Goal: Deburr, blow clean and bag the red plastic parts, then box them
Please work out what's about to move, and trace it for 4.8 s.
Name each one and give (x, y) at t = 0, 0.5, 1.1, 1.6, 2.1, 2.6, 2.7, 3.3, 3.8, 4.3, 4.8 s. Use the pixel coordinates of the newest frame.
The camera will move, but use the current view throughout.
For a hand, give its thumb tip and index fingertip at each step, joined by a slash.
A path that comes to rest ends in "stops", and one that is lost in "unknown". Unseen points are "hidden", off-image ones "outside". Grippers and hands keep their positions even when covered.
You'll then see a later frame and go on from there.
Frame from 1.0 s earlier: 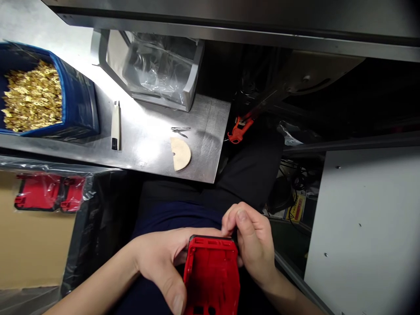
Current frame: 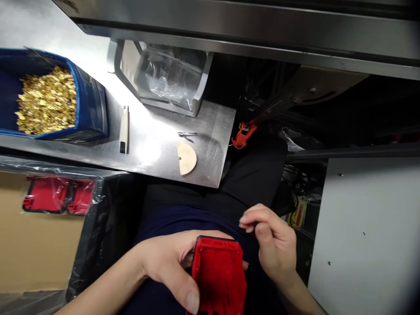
red and black plastic housing: (219, 277) (220, 281) (203, 279) (203, 277) (211, 271) (216, 273) (217, 274) (216, 264) (204, 274) (204, 237) (217, 224)
small metal nail clippers: (187, 136) (187, 136) (188, 136) (210, 147) (209, 239) (209, 237) (209, 236) (231, 189) (202, 139) stops
left hand: outside/(243, 265) outside/(238, 293) (175, 278)/(221, 236) (178, 283)/(217, 232) (204, 279)/(218, 234) (213, 279)/(221, 239) (215, 280)/(224, 244) (212, 271)/(227, 239) (182, 293)/(217, 216) (196, 232)/(210, 201) (207, 197)/(218, 190)
right hand: (262, 226)/(243, 228) (219, 234)/(200, 237) (195, 141)/(190, 132) (210, 148)/(210, 145) (219, 254)/(208, 237) (223, 249)/(210, 234) (224, 250)/(210, 235) (236, 195)/(230, 187) (200, 140)/(204, 134) (226, 238)/(219, 228) (236, 239)/(228, 244)

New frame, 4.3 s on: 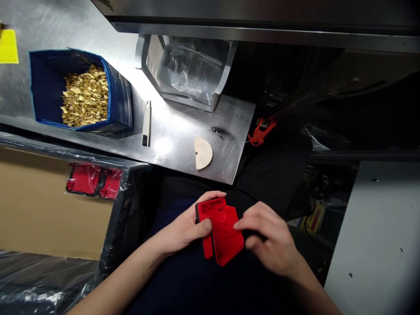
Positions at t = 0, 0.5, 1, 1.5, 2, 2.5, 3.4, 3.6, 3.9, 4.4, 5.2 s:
red and black plastic housing: (220, 230) (233, 219) (235, 220) (233, 219) (230, 221) (231, 214) (226, 204) (230, 204) (236, 205) (233, 213) (235, 217)
left hand: (214, 225)/(225, 196) (224, 192)/(234, 186) (232, 198)/(241, 193) (231, 196)/(240, 192) (228, 194)/(245, 199) (234, 202)/(242, 190) (222, 182)/(235, 184) (220, 181)/(235, 178) (245, 215)/(243, 183) (221, 187)/(239, 184) (229, 185)/(242, 184)
right hand: (243, 234)/(235, 223) (251, 236)/(242, 240) (239, 233)/(235, 237) (236, 227)/(231, 230) (233, 223)/(233, 232) (233, 211)/(232, 221) (228, 224)/(227, 218) (238, 220)/(234, 227) (249, 220)/(241, 225) (240, 230)/(238, 236) (243, 206)/(235, 212)

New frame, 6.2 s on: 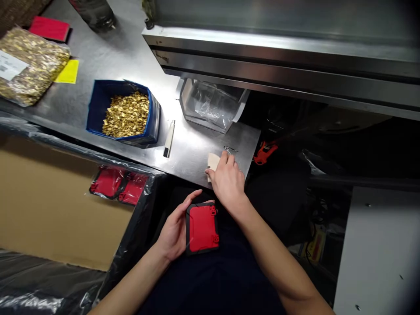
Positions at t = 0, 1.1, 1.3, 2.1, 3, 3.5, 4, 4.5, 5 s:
red and black plastic housing: (202, 227) (201, 233) (200, 232) (201, 230) (200, 229) (201, 230) (193, 216) (198, 218) (202, 216)
beige half-round sponge: (213, 164) (211, 227) (207, 230) (212, 233) (207, 219) (205, 235) (197, 193) (207, 161) (207, 161)
orange air blow gun: (265, 152) (265, 152) (265, 152) (265, 152) (265, 152) (265, 152) (265, 152) (265, 151) (265, 177)
left hand: (191, 200)/(201, 192) (200, 203)/(214, 207) (199, 203)/(214, 208) (201, 201)/(214, 208) (201, 201)/(212, 211) (201, 200)/(213, 208) (197, 193)/(204, 199) (196, 191)/(209, 193) (198, 193)/(208, 190)
right hand: (209, 169)/(223, 154) (214, 236)/(217, 234) (215, 237)/(219, 235) (214, 233)/(216, 232) (213, 228)/(217, 228) (212, 232)/(216, 232) (197, 196)/(199, 190) (270, 156)/(263, 151) (270, 172)/(259, 167)

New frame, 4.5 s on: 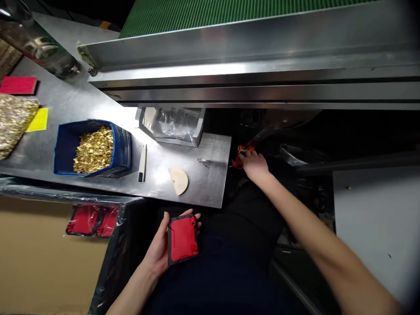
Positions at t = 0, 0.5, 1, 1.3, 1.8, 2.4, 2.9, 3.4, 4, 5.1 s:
red and black plastic housing: (183, 239) (185, 237) (189, 242) (195, 249) (180, 272) (191, 243) (190, 238) (208, 207) (208, 188) (208, 188)
orange air blow gun: (241, 157) (243, 183) (226, 241) (237, 251) (248, 216) (245, 174) (240, 159) (243, 157) stops
clear plastic bag: hidden hidden hidden hidden hidden hidden hidden hidden (169, 126) (232, 209)
left hand: (174, 212)/(191, 210) (170, 216)/(187, 209) (180, 231)/(189, 213) (190, 270)/(203, 221) (174, 312)/(201, 257) (187, 237)/(197, 215) (191, 223)/(192, 210) (204, 195)/(200, 187) (177, 142)/(180, 139) (226, 199)/(216, 197)
right hand: (244, 161)/(239, 157) (246, 177)/(236, 174) (238, 240)/(239, 234) (257, 246)/(257, 247) (253, 227)/(259, 226) (248, 167)/(239, 167) (247, 157)/(240, 150) (212, 216)/(203, 229) (208, 224)/(212, 231) (221, 215)/(241, 225)

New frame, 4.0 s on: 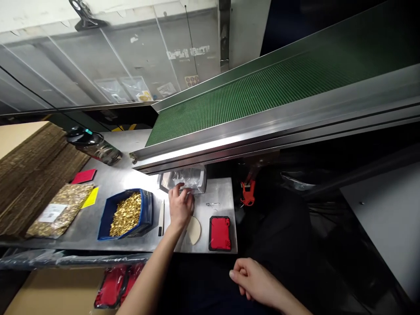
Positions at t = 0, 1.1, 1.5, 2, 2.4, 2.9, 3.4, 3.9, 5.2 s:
red and black plastic housing: (220, 234) (220, 234) (220, 234) (220, 234) (238, 226) (246, 271) (239, 258) (227, 241) (221, 245)
clear plastic bag: (184, 182) (243, 246) (213, 255) (204, 283) (211, 278) (233, 245) (235, 244) (228, 237) (224, 245)
left hand: (191, 192)/(193, 190) (237, 237)/(229, 237) (205, 264)/(199, 266) (190, 272)/(191, 277) (199, 255)/(194, 270) (229, 262)/(232, 262) (226, 257)/(227, 257) (219, 250)/(219, 249) (206, 252)/(203, 274)
right hand: (230, 272)/(237, 281) (234, 254)/(253, 261) (219, 236)/(229, 248) (226, 250)/(223, 254) (248, 238)/(245, 236) (253, 277)/(256, 285) (241, 263)/(243, 270) (241, 227)/(236, 222) (241, 226)/(243, 233)

